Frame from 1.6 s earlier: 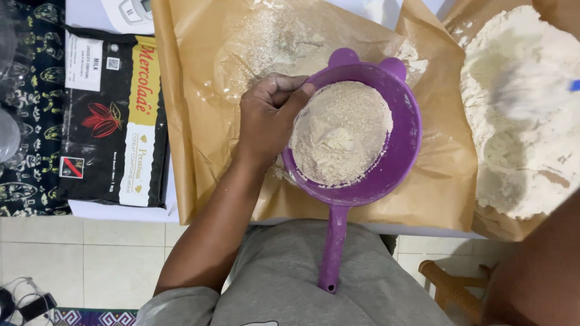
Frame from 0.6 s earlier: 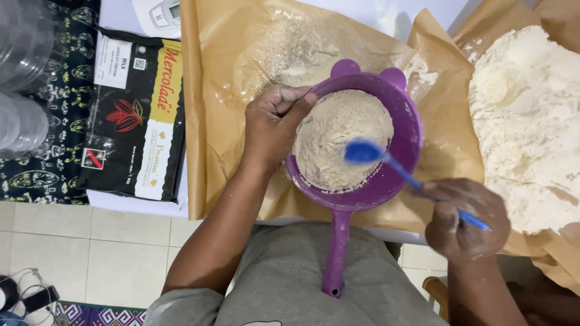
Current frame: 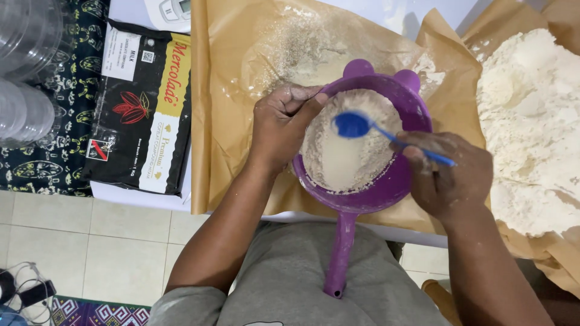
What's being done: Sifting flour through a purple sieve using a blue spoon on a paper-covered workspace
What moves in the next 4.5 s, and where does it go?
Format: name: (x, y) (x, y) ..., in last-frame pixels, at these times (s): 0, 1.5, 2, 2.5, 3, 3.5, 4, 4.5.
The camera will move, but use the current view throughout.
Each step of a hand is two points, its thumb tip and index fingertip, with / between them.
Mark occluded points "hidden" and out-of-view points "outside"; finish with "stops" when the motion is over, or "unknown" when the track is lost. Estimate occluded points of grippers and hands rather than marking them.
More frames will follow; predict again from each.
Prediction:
blue plastic spoon: (390, 137) (367, 144) (380, 187) (436, 139) (374, 137) (408, 179) (410, 120) (408, 171)
right hand: (415, 151)/(400, 146) (406, 151)/(381, 151) (405, 198)/(395, 200) (470, 129)/(453, 139) (399, 151)/(381, 159) (442, 168)/(418, 184) (452, 114)/(432, 120) (440, 158)/(425, 166)

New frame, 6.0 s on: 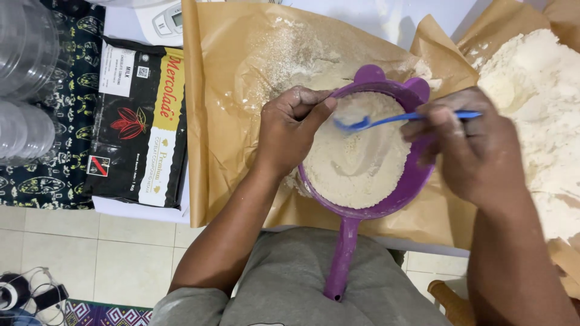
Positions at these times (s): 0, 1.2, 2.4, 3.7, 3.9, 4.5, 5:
blue plastic spoon: (402, 118) (401, 169) (386, 162) (381, 174) (386, 139) (366, 175) (423, 138)
left hand: (332, 101)/(331, 99) (328, 105)/(327, 102) (329, 105)/(329, 102) (327, 106)/(327, 104) (329, 107)/(329, 104) (328, 108)/(328, 106) (319, 106)/(320, 102)
right hand: (434, 109)/(423, 123) (446, 144)/(427, 156) (421, 154)/(410, 158) (420, 161)/(409, 168) (428, 134)/(406, 144) (390, 183)/(380, 179) (437, 153)/(433, 156)

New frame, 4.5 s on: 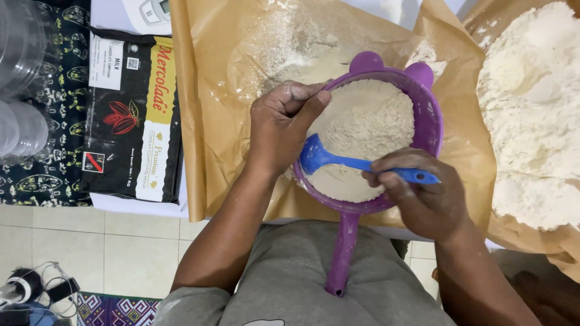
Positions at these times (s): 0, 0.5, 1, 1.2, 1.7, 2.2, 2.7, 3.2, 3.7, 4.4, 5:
purple plastic sieve: (367, 143) (359, 140) (363, 139) (364, 141) (360, 137) (357, 135) (366, 138) (363, 138) (358, 136) stops
blue plastic spoon: (364, 165) (424, 126) (389, 175) (397, 123) (364, 186) (397, 152) (353, 139) (353, 139) (438, 96) (447, 101) (433, 96)
left hand: (324, 96)/(325, 94) (314, 94)/(316, 90) (319, 93)/(319, 95) (319, 93)/(319, 90) (321, 88)/(320, 89) (312, 87)/(311, 90) (324, 88)/(323, 91) (321, 88)/(321, 87) (315, 88)/(314, 86) (310, 90)/(311, 86) (314, 92)/(313, 89)
right hand: (389, 173)/(379, 169) (439, 141)/(434, 144) (410, 201)/(402, 190) (403, 164)/(397, 147) (375, 193)/(369, 202) (400, 161)/(402, 151) (365, 97)/(362, 123) (367, 99)/(367, 128) (490, 62)/(465, 85) (496, 78)/(465, 100) (473, 82)/(456, 91)

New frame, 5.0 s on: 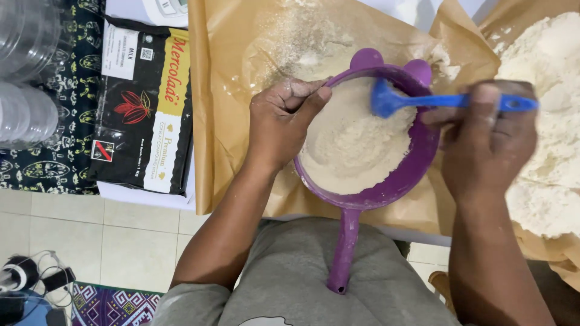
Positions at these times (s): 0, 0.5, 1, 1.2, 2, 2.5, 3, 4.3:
purple plastic sieve: (367, 139) (375, 143) (371, 144) (375, 147) (368, 143) (370, 142) (368, 140) (380, 142)
blue plastic spoon: (446, 101) (372, 179) (387, 179) (384, 146) (403, 126) (403, 171) (376, 177) (413, 172)
right hand: (487, 88)/(469, 96) (409, 179)/(390, 175) (421, 179)/(402, 176) (413, 153)/(402, 147) (409, 159)/(406, 141) (398, 199)/(399, 178) (366, 181)/(372, 180) (443, 146)/(431, 157)

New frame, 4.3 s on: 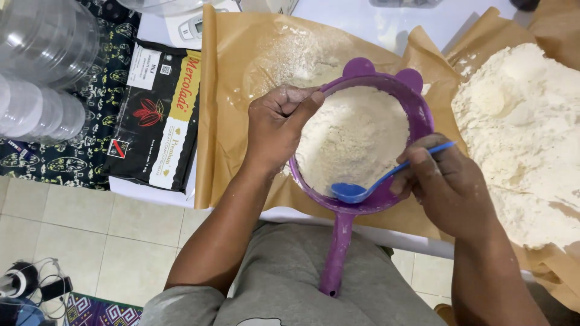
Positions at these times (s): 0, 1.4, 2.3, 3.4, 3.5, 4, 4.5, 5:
blue plastic spoon: (391, 173) (375, 165) (387, 163) (380, 159) (381, 159) (403, 143) (404, 154) (390, 172)
left hand: (320, 96)/(319, 97) (319, 95)/(309, 109) (320, 98)/(319, 98) (314, 97)/(311, 101) (314, 98)/(313, 100) (318, 97)/(317, 97) stops
right hand: (416, 148)/(408, 160) (394, 152)/(390, 156) (410, 156)/(405, 156) (402, 154)/(395, 159) (402, 155)/(394, 161) (429, 141)/(417, 144) (426, 153)/(419, 158) (414, 170)/(407, 167)

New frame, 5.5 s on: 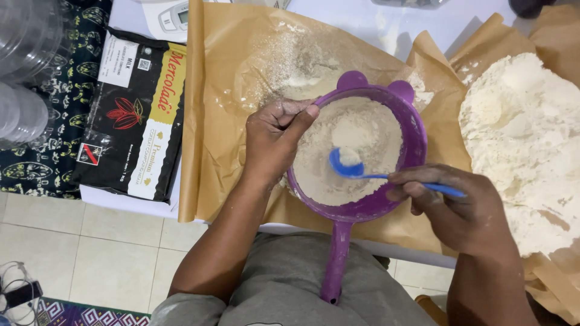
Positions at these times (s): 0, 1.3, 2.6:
blue plastic spoon: (392, 178) (377, 190) (378, 156)
right hand: (410, 192)/(398, 186) (403, 170)/(382, 178) (402, 168)/(382, 166)

